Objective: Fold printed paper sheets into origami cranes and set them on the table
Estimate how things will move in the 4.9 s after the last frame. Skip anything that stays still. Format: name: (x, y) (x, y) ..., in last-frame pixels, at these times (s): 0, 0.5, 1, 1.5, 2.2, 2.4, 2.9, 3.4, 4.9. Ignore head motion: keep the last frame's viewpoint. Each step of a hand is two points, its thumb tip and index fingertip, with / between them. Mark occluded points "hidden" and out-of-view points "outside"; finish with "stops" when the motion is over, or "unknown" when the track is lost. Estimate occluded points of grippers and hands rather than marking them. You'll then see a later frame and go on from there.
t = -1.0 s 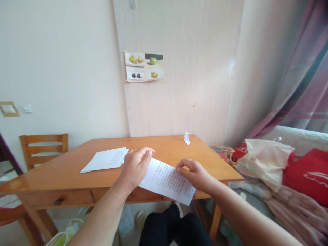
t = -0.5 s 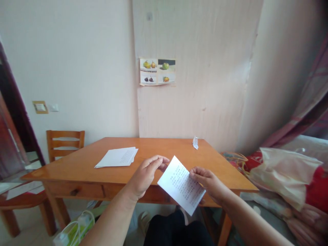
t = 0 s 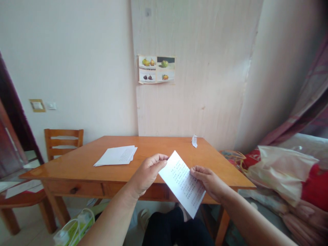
folded printed paper sheet: (182, 183) (183, 186) (182, 192) (181, 193) (174, 183) (174, 179) (181, 183) (182, 186) (182, 182)
left hand: (168, 159)/(172, 161) (164, 157)/(165, 154) (178, 179)/(180, 182) (179, 178)/(178, 185) (166, 172)/(167, 176) (166, 171)/(167, 175) (174, 177)/(177, 177) (176, 178)/(177, 180) (177, 175)/(177, 180)
right hand: (191, 171)/(192, 177) (189, 173)/(192, 179) (186, 180)/(185, 183) (185, 180)/(184, 183) (201, 174)/(201, 177) (205, 171)/(203, 173) (188, 177)/(189, 182) (186, 178)/(190, 184) (190, 177)/(190, 178)

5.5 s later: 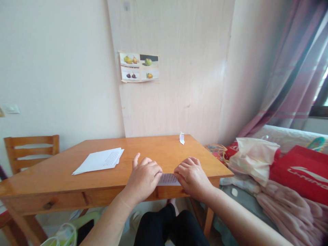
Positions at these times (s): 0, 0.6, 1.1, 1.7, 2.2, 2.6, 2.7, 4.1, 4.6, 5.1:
folded printed paper sheet: (168, 179) (160, 167) (164, 163) (167, 168) (170, 168) (171, 172) (171, 170) (170, 162) stops
left hand: (160, 172)/(161, 177) (150, 161)/(150, 165) (156, 159)/(155, 163) (159, 164)/(159, 162) (160, 168)/(163, 165) (162, 171)/(165, 172) (162, 172)/(165, 173) (156, 156)/(157, 155) (161, 158)/(163, 161) (162, 163)/(165, 165)
right hand: (175, 174)/(178, 178) (187, 162)/(191, 169) (175, 165)/(172, 164) (175, 167)/(174, 160) (177, 166)/(176, 158) (179, 165)/(178, 163) (178, 166)/(177, 163) (173, 160)/(175, 160) stops

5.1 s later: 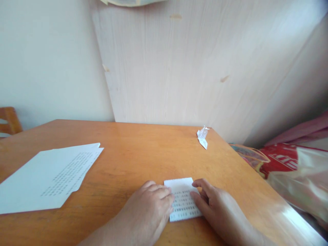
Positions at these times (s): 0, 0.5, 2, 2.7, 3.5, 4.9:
left hand: (172, 207)/(176, 210) (172, 205)/(175, 207) (173, 202)/(170, 212) (176, 208)/(172, 202) stops
right hand: (195, 193)/(193, 189) (195, 193)/(194, 195) (195, 195)/(194, 194) (196, 194)/(198, 196) outside/(179, 213) outside/(171, 221)

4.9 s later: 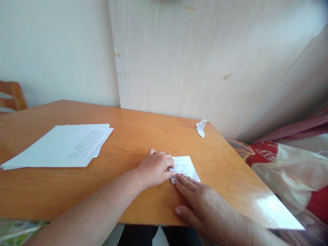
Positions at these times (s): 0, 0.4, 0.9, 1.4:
right hand: (179, 210)/(172, 181) (181, 202)/(172, 184) (180, 203)/(172, 184) (179, 206)/(171, 185)

